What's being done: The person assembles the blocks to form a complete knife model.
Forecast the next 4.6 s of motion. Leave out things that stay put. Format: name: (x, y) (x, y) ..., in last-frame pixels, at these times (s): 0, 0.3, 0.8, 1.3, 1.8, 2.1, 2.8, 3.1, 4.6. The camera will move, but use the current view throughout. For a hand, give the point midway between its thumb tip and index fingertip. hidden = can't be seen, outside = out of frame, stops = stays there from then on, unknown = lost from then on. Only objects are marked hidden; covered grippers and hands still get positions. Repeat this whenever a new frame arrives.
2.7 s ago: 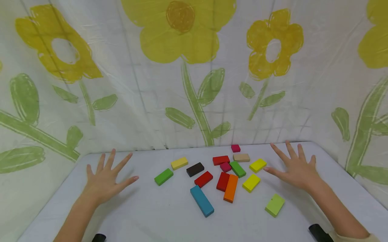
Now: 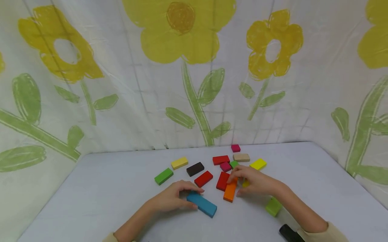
long blue block: (202, 204) (201, 204) (200, 203) (194, 199) (188, 197) (180, 199) (172, 193) (176, 189) (173, 182)
long orange block: (231, 188) (231, 188) (231, 189) (231, 190) (229, 191) (223, 195) (212, 196) (210, 192) (200, 180)
red block: (222, 181) (221, 180) (221, 180) (221, 180) (221, 180) (221, 180) (218, 174) (213, 173) (211, 162)
green block: (164, 176) (164, 176) (164, 176) (164, 176) (164, 176) (164, 176) (168, 174) (173, 169) (176, 168)
red block: (204, 179) (204, 179) (204, 179) (204, 179) (204, 179) (204, 179) (202, 178) (201, 177) (198, 168)
pale yellow block: (179, 163) (179, 163) (179, 163) (179, 163) (179, 163) (179, 163) (179, 163) (185, 159) (187, 158)
left hand: (199, 199) (199, 201) (198, 201) (191, 197) (185, 197) (176, 199) (169, 194) (173, 189) (170, 182)
right hand: (229, 190) (227, 190) (227, 191) (226, 192) (226, 194) (221, 198) (210, 198) (208, 194) (197, 182)

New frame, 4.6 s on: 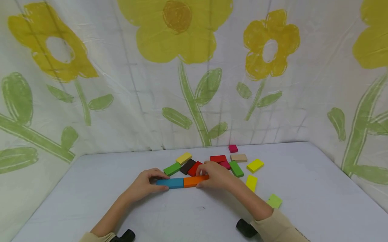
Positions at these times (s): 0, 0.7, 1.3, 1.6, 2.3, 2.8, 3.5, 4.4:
red block: (209, 163) (209, 164) (209, 164) (209, 164) (209, 164) (211, 167) (212, 167) (217, 174)
right hand: (195, 183) (193, 183) (195, 182) (195, 182) (213, 167) (209, 165) (208, 167) (213, 175)

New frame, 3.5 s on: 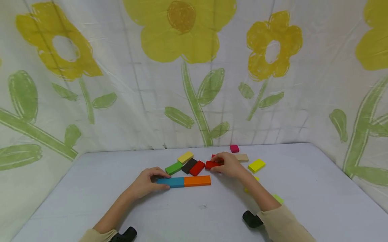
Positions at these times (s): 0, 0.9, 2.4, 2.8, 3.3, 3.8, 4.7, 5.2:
red block: (213, 166) (219, 174) (219, 178) stops
right hand: (209, 166) (214, 175) (214, 179) (214, 179) (214, 176) (199, 166) (169, 167) (168, 170)

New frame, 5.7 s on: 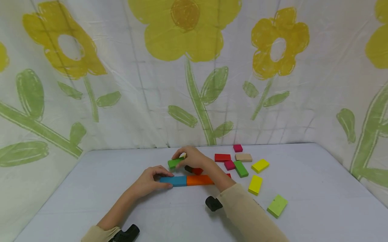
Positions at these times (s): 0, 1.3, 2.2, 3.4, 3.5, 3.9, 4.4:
green block: (176, 163) (211, 160) (230, 169) (240, 175) stops
right hand: (171, 164) (206, 161) (225, 170) (233, 176) (233, 177) stops

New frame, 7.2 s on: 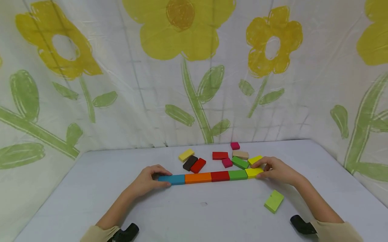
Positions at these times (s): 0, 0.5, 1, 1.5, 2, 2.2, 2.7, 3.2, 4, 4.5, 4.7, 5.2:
wide lime green block: (274, 201) (274, 201) (274, 201) (274, 201) (274, 201) (274, 201) (274, 201) (274, 201) (270, 201) (258, 195) (252, 194) (235, 189)
right hand: (252, 173) (252, 174) (252, 175) (251, 175) (253, 174) (256, 175) (266, 184) (272, 200) (270, 200) (256, 194) (249, 192) (233, 189)

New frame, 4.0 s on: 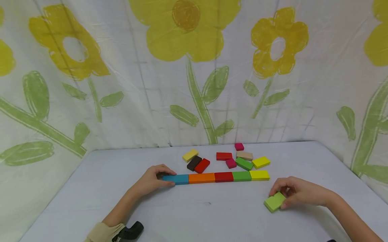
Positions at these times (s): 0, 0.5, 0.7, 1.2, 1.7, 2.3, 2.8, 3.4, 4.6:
wide lime green block: (275, 202) (262, 196) (256, 194) (239, 189) (222, 186) (208, 190) (208, 191) (207, 187) (207, 186)
right hand: (274, 201) (260, 195) (253, 193) (237, 189) (221, 186) (206, 189) (206, 190) (206, 187) (206, 185)

